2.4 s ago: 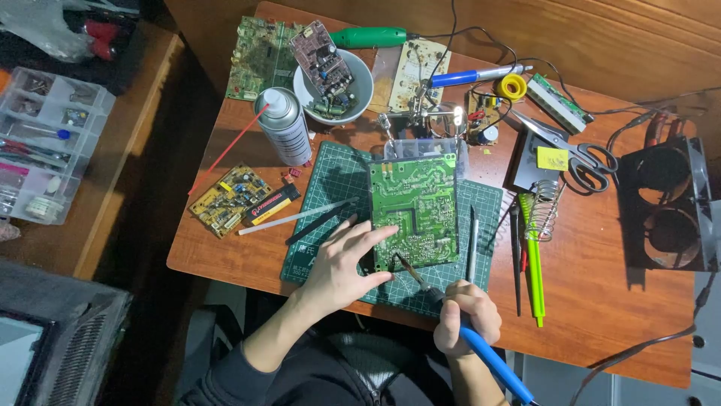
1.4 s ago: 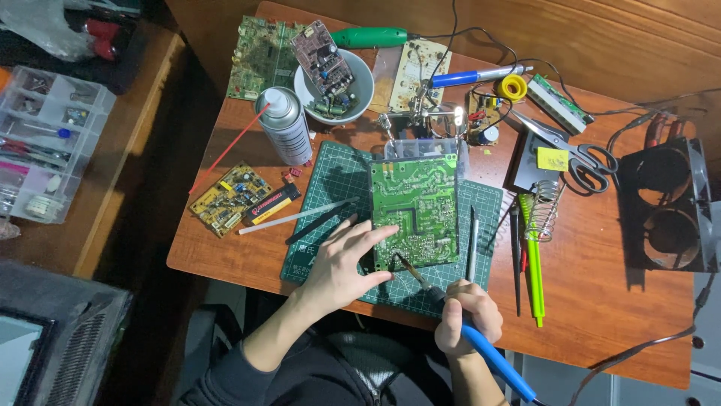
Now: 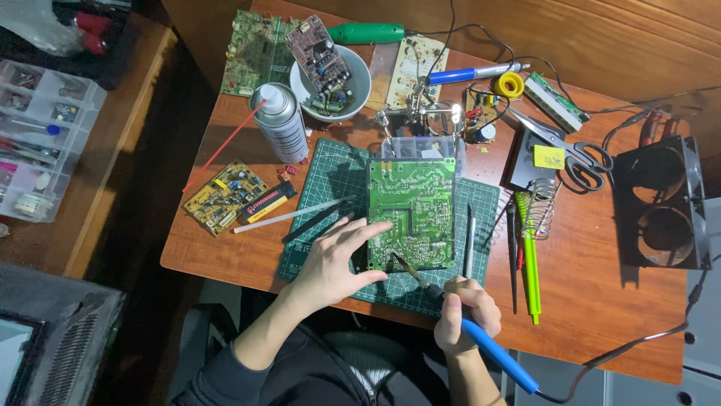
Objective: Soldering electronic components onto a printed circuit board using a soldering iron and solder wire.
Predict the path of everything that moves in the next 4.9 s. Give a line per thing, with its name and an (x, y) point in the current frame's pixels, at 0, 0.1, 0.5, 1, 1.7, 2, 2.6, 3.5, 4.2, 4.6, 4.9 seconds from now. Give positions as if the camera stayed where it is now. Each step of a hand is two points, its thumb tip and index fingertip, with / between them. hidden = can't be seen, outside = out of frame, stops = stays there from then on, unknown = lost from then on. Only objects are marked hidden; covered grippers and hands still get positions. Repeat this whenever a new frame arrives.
right hand: (453, 295)/(450, 305) (452, 295)/(450, 305) (452, 295)/(449, 305) (454, 295)/(450, 303) (461, 301)/(455, 305) (459, 301)/(453, 307) (450, 304)/(448, 303) stops

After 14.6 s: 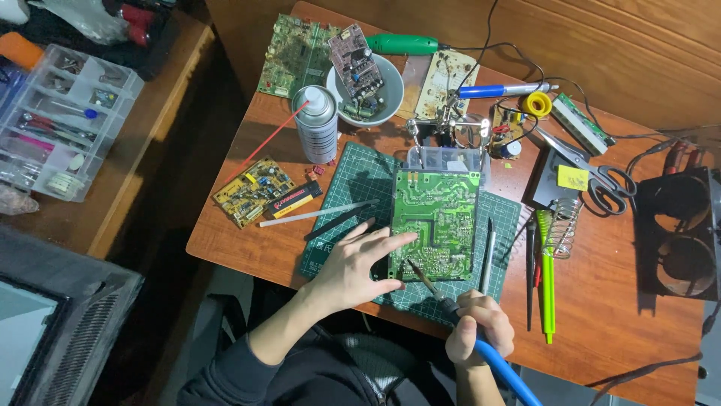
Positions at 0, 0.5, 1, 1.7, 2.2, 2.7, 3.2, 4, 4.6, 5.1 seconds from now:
blue-handled soldering iron: (477, 339) (481, 343) (482, 339) (481, 335) (484, 333) (484, 334) (484, 334) (489, 336) stops
right hand: (468, 320)/(463, 315) (476, 322)/(468, 321) (477, 316)/(469, 315) (475, 318)/(467, 313) (479, 314)/(469, 313) (479, 311)/(469, 312) (478, 313)/(468, 310) (484, 314)/(474, 313) stops

